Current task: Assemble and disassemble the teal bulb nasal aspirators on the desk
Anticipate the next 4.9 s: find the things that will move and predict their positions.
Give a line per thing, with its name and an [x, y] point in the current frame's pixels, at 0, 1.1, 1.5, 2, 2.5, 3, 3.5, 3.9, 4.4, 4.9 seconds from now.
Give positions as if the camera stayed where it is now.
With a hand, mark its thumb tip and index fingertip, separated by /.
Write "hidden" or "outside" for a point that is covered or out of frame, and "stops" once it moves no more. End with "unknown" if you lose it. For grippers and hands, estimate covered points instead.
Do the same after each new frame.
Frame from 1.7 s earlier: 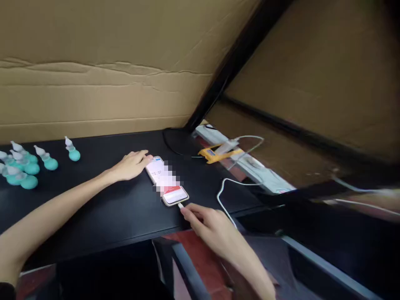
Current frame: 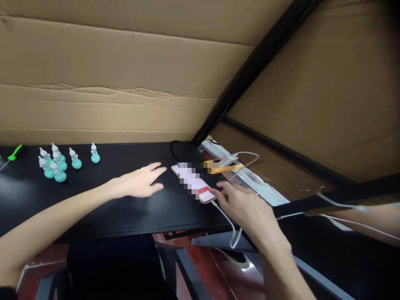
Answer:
teal aspirator bulb: [95, 157] [95, 157] [95, 157] [97, 164] [91, 165] [98, 172] [95, 173] stops
white aspirator nozzle tip: [93, 146] [93, 146] [93, 146] [94, 153] [104, 138] hidden hidden hidden hidden hidden
clear aspirator chamber: [94, 151] [94, 151] [94, 151] [96, 158] [93, 160] [103, 165] [99, 166] stops
left hand: [161, 186]/[164, 168] [29, 172]/[17, 163] [51, 160]/[44, 149] [102, 162]/[99, 159] [96, 162]/[99, 168] [104, 170]/[106, 170] [101, 169]/[98, 165] [102, 171]/[95, 161] [101, 170]/[91, 155] [101, 170]/[89, 154]
right hand: [213, 188]/[215, 186] [183, 178]/[196, 168] [119, 162]/[117, 154] [93, 152]/[100, 157] [99, 140]/[106, 147] [119, 163]/[122, 161] [99, 164]/[96, 169] [99, 166]/[99, 172] [100, 165]/[97, 169] [100, 166]/[96, 170]

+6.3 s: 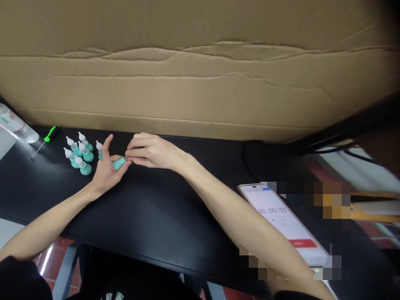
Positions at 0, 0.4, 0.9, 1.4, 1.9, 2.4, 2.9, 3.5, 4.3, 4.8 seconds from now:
teal aspirator bulb: [119, 163] [123, 168] [126, 170] [123, 169] [122, 167] [122, 167] [122, 166] [122, 164] [128, 181] [126, 163]
clear aspirator chamber: [126, 159] [131, 164] [133, 166] [132, 164] [131, 161] [130, 163] [131, 159] [131, 158] [142, 150] [150, 154]
small clear valve ring: hidden hidden hidden hidden hidden hidden [145, 150] [150, 165] stops
left hand: [129, 161]/[111, 136] [131, 169]/[122, 143] [133, 171]/[128, 144] [130, 169]/[123, 139] [132, 166]/[119, 138] [131, 166]/[121, 139] [131, 164]/[127, 144] [129, 162]/[129, 158] [140, 188]/[137, 171] [136, 167]/[135, 161]
right hand: [126, 160]/[124, 161] [131, 163]/[135, 167] [134, 163]/[133, 166] [127, 164]/[128, 161] [135, 160]/[136, 161] [130, 160]/[131, 166] [146, 153]/[147, 156] [152, 159]/[150, 166] [142, 153]/[139, 155] [154, 155]/[146, 154]

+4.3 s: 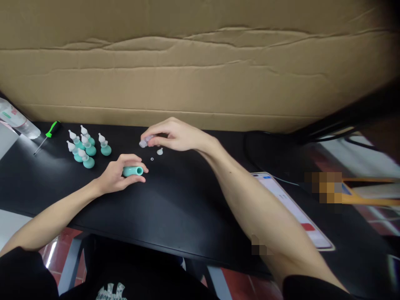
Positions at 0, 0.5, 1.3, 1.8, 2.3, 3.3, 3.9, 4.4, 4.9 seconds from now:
teal aspirator bulb: [131, 172] [129, 156] [132, 152] [142, 144] [142, 150] stops
teal aspirator bulb: [106, 150] [106, 150] [106, 150] [106, 150] [117, 155] [140, 165] [136, 165] [123, 146] [126, 144]
white aspirator nozzle tip: [101, 137] [101, 137] [101, 137] [101, 137] [117, 146] [149, 163] [155, 162] [167, 147] [161, 139]
clear aspirator chamber: [144, 142] [152, 147] stops
clear aspirator chamber: [103, 142] [103, 142] [103, 142] [103, 142] [117, 150] [144, 165] [145, 158] [130, 138] [133, 137]
left hand: [144, 179]/[140, 163] [138, 161]/[137, 154] [132, 155]/[129, 151] [142, 146]/[137, 143] [110, 136]/[105, 125] [151, 166]/[149, 158] [149, 168]/[148, 155] [132, 147]/[134, 137] [134, 146]/[133, 139]
right hand: [144, 145]/[141, 148] [156, 148]/[148, 148] [157, 138]/[149, 135] [153, 141]/[149, 136] [151, 135]/[146, 135] [142, 164]/[151, 167] [148, 160]/[154, 155] [168, 145]/[164, 147] [161, 140]/[156, 135]

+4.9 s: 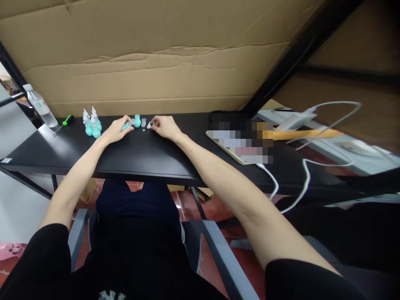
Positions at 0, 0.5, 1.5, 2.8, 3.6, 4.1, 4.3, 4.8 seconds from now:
teal aspirator bulb: [126, 127] [132, 128] [136, 138] [137, 138] [137, 137] [132, 132] [130, 131] [129, 128]
clear aspirator chamber: [131, 122] [139, 124] [137, 127] [138, 125] [137, 125] [132, 120] [130, 118] [134, 122]
left hand: [132, 128]/[131, 125] [140, 131]/[137, 128] [141, 135]/[138, 130] [145, 130]/[138, 129] [143, 131]/[138, 128] unknown
right hand: [153, 127]/[149, 125] [136, 128]/[136, 128] [133, 129]/[140, 130] [143, 129]/[146, 128] [141, 127]/[138, 127] [147, 124]/[146, 125] [153, 122]/[150, 124] [149, 130]/[147, 132]

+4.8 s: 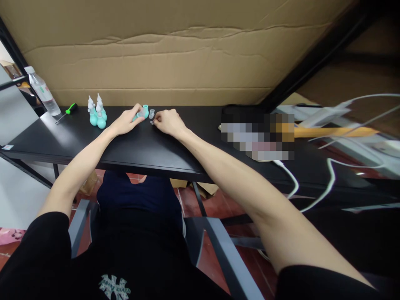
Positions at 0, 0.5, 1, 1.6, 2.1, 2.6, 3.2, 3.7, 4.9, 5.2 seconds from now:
teal aspirator bulb: [135, 118] [141, 121] [140, 113] [132, 115] [131, 109] stops
teal aspirator bulb with clear chamber: [101, 122] [101, 122] [101, 122] [101, 122] [101, 122] [100, 117] [118, 126] [136, 119] [136, 124] [137, 123]
white aspirator nozzle tip: [99, 108] [99, 108] [99, 108] [99, 108] [99, 108] [105, 109] [131, 127] [152, 116] [149, 125] [149, 128]
clear aspirator chamber: [140, 112] [145, 118] [162, 107] [168, 113] [165, 116] hidden hidden hidden hidden hidden
left hand: [143, 118]/[141, 116] [145, 126]/[145, 117] [147, 117]/[143, 112] [132, 117]/[132, 108] [122, 101]/[124, 97] [101, 121]/[98, 118] [114, 130]/[117, 126] [135, 123]/[144, 121] [146, 128]/[141, 131] [144, 126]/[141, 128]
right hand: [155, 122]/[153, 124] [143, 121]/[147, 124] [162, 103]/[164, 107] [169, 114]/[167, 110] [166, 113]/[167, 103] [157, 108]/[153, 102] [140, 120]/[137, 119] [149, 118]/[146, 123] [146, 129]/[148, 128] [145, 127]/[148, 126]

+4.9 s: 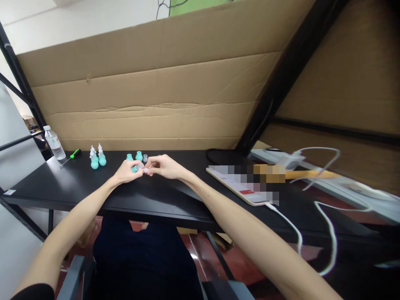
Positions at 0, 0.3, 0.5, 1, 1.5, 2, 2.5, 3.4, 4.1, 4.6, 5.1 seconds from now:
white aspirator nozzle tip: [147, 170] [148, 172] [148, 173] [150, 177] [160, 165] hidden hidden hidden [164, 166] stops
left hand: [145, 172]/[141, 174] [143, 169]/[140, 171] [142, 169]/[140, 172] [147, 176]/[142, 180] [136, 168]/[140, 168] [150, 165]/[141, 170] [147, 162]/[142, 166] stops
right hand: [144, 174]/[147, 172] [144, 171]/[146, 170] [142, 169]/[146, 169] [145, 177]/[149, 174] [160, 166]/[157, 165] [146, 166]/[143, 166] [156, 162]/[153, 165] [157, 163]/[154, 168] [159, 158]/[153, 159] [160, 150]/[155, 150] [161, 155]/[159, 154]

